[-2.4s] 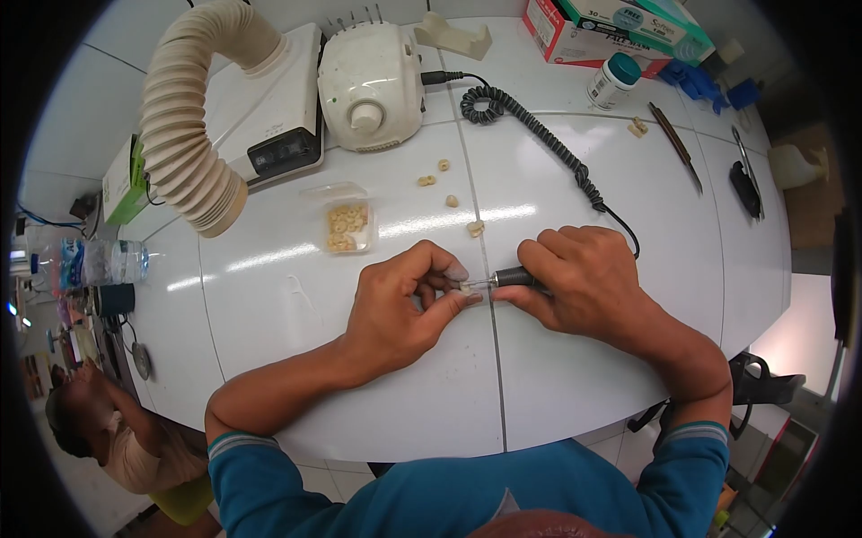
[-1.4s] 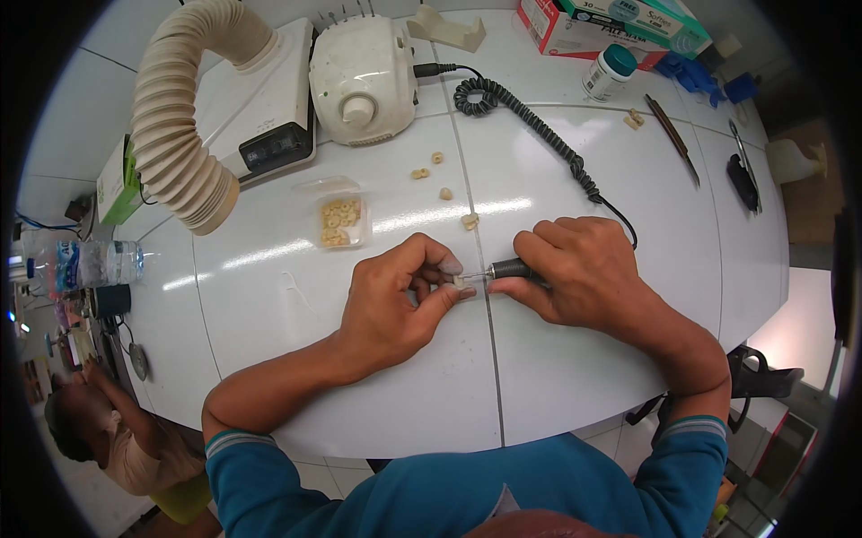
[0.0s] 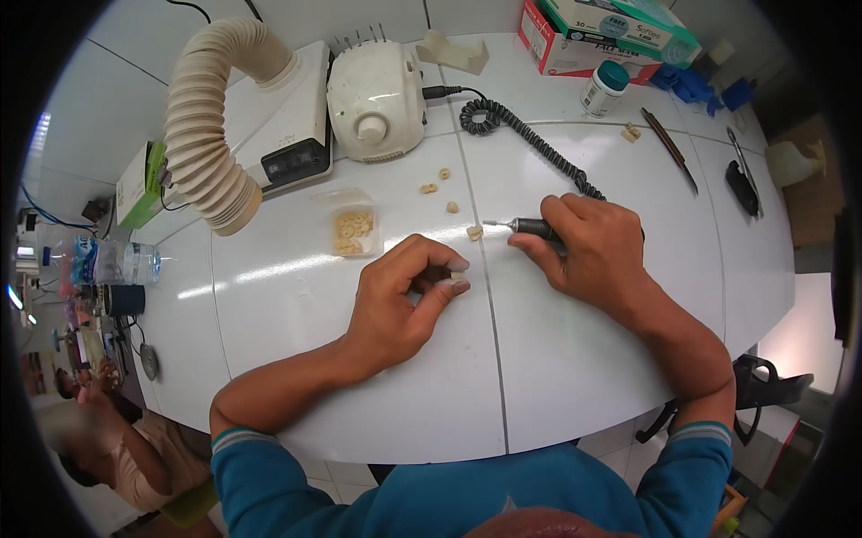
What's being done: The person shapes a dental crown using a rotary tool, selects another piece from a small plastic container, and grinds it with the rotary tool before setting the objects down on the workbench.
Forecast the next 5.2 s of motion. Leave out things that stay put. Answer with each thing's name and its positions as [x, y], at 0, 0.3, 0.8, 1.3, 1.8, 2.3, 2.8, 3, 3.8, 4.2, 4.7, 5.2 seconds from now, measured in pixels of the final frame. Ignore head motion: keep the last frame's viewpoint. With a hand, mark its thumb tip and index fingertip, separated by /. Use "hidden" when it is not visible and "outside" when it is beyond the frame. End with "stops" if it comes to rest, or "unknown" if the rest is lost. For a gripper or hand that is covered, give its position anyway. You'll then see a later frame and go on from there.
black rotary tool handpiece: [535, 227] [543, 203] [546, 204] [550, 201] [549, 172] [552, 184] [543, 194] [545, 192] [576, 209] stops
ivory dental crown: [455, 276] [465, 258] [482, 228] [462, 196] stops
small clear plastic container of crowns: [354, 230] [354, 230] [354, 230] [357, 229] [360, 229] [386, 289] [421, 303] [420, 299] [443, 339] [440, 332] [438, 318] [445, 340]
left hand: [452, 285]/[453, 271] [461, 275]/[467, 267] [478, 239]/[479, 234] [463, 221]/[467, 188] [345, 252]/[345, 231] [384, 314]/[390, 287] [407, 338]/[403, 302] [411, 332]/[405, 290] [434, 377]/[440, 305] [429, 370]/[430, 291] [424, 351]/[413, 282] [431, 369]/[435, 306]
right hand: [513, 243]/[557, 232] [521, 212]/[557, 202] [522, 213]/[556, 202] [527, 209]/[560, 201] [531, 181]/[565, 177] [537, 193]/[566, 182] [542, 204]/[559, 187] [543, 205]/[557, 185] [472, 349]/[477, 347] [485, 333]/[489, 338] [485, 329]/[485, 333] [480, 334]/[480, 334]

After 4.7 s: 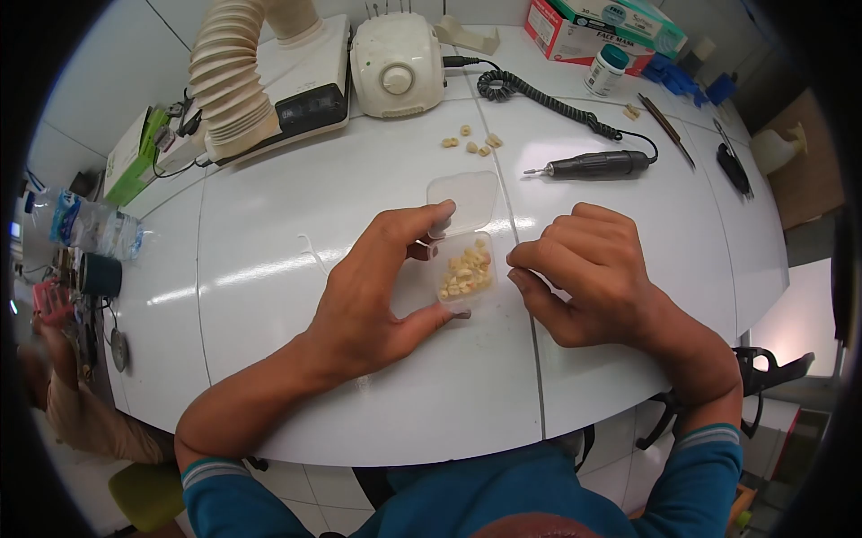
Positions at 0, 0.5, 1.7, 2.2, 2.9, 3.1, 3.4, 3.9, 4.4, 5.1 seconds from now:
black rotary tool handpiece: [595, 165] [595, 165] [595, 165] [595, 165] [595, 165] [595, 165] [595, 165] [582, 163] [532, 197] [503, 279]
small clear plastic container of crowns: [465, 270] [474, 295] [478, 309] [477, 305] [382, 204] stops
ivory dental crown: hidden hidden hidden hidden [515, 251] [493, 283] [473, 304] [457, 282] [443, 262] [443, 284]
left hand: [448, 310]/[448, 208] [457, 333]/[475, 232] [463, 345]/[487, 248] [454, 336]/[480, 240] [392, 240]/[394, 174] [458, 322]/[456, 269] [464, 318]/[456, 287] [445, 288]/[442, 273] [439, 284]/[437, 261] [444, 298]/[434, 280]
right hand: [525, 271]/[529, 268] [514, 286]/[517, 279] [515, 302]/[505, 288] [504, 292]/[510, 279] [521, 241]/[519, 248] [499, 274]/[502, 273] [485, 294]/[486, 290] [582, 165]/[574, 144] [538, 210]/[536, 194] [498, 291]/[524, 276]

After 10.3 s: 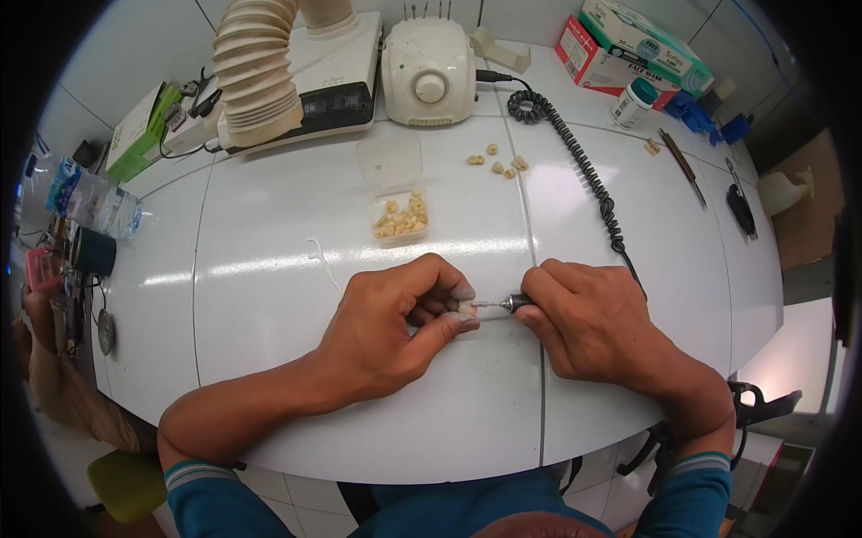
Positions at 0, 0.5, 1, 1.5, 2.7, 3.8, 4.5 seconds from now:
black rotary tool handpiece: [520, 303] [521, 296] [551, 260] [527, 292] [538, 298] [512, 296] [528, 303]
ivory dental crown: [467, 308] [466, 307] [471, 310] hidden [474, 325] stops
left hand: [464, 323]/[457, 301] [465, 323]/[458, 300] [473, 330]/[466, 304] [483, 327]/[458, 305] [477, 307]/[453, 302] [471, 300]/[448, 295] [473, 315]/[450, 306]
right hand: [517, 313]/[546, 305] [519, 307]/[545, 299] [539, 286]/[557, 258] [531, 304]/[537, 287] [532, 321]/[559, 295] [522, 315]/[536, 297] [536, 314]/[559, 303]

